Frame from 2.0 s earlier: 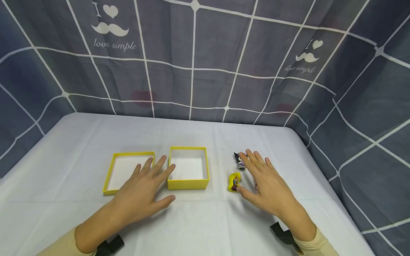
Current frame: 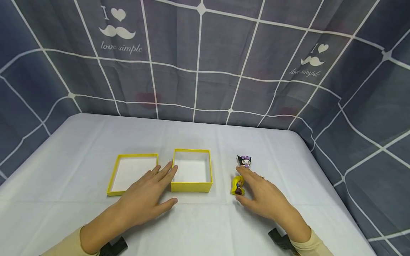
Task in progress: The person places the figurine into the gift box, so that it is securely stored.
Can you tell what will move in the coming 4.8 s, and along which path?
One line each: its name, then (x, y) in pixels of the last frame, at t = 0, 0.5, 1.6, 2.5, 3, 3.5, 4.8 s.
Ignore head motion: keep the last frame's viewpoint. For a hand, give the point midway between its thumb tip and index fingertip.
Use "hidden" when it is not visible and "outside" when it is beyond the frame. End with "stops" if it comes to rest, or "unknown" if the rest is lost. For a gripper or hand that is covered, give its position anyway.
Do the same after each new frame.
yellow-haired girl figurine: (238, 186) (238, 186) (237, 186) (234, 183) (232, 178) (225, 174) (200, 168)
right hand: (236, 183) (238, 186) (237, 187) (234, 184) (231, 180) (223, 175) (198, 169)

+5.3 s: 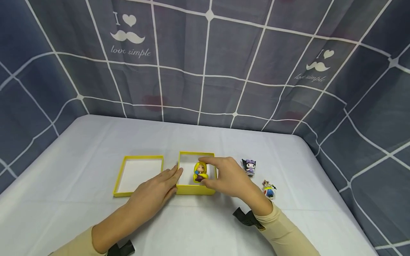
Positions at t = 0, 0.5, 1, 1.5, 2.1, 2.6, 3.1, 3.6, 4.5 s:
yellow-haired girl figurine: (201, 172) (195, 172) (191, 173) (188, 176) (185, 177) stops
right hand: (198, 173) (193, 172) (188, 173) (185, 177) (183, 180) (183, 180) (183, 181) (182, 181) (187, 180)

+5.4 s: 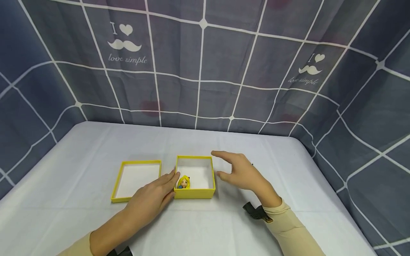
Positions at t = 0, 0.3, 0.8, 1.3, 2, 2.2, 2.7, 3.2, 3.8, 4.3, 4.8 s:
black and purple Kuromi figurine: (246, 169) (246, 169) (246, 169) (246, 169) (247, 171) (246, 171) (243, 171) (237, 167) (231, 165) (222, 164) (211, 166)
right hand: (213, 164) (223, 166) (236, 167) (244, 169) (246, 173) (245, 174) (241, 174) (236, 170) (229, 167) (221, 167) (209, 169)

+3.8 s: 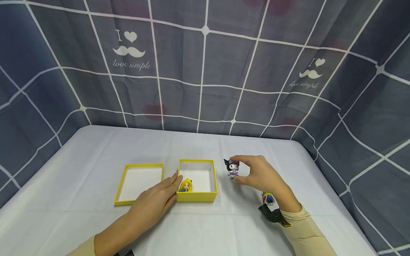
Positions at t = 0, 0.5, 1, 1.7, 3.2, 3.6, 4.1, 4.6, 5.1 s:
black and purple Kuromi figurine: (233, 168) (224, 167) (213, 169) (201, 172) (196, 175) stops
right hand: (231, 171) (223, 170) (212, 172) (199, 175) (193, 177) (193, 178) (193, 181) stops

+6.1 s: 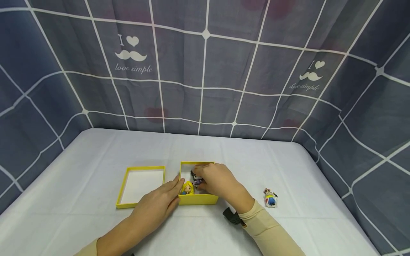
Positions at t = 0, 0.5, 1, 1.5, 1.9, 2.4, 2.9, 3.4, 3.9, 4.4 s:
right hand: (193, 183) (197, 182) (207, 182) (214, 182) (230, 184) (241, 186) (249, 186) (255, 188) (264, 193) (270, 199)

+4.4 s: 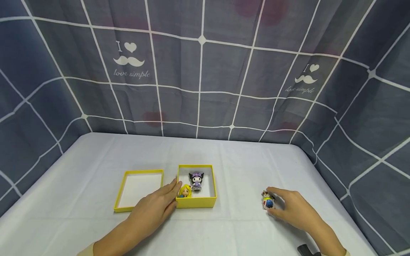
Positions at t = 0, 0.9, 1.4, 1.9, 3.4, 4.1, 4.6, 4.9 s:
figurine with multicolored ball: (268, 200) (265, 199) (256, 195) (243, 192) (213, 187) (208, 186) stops
right hand: (267, 202) (265, 202) (254, 197) (243, 195) (211, 189) (206, 189) stops

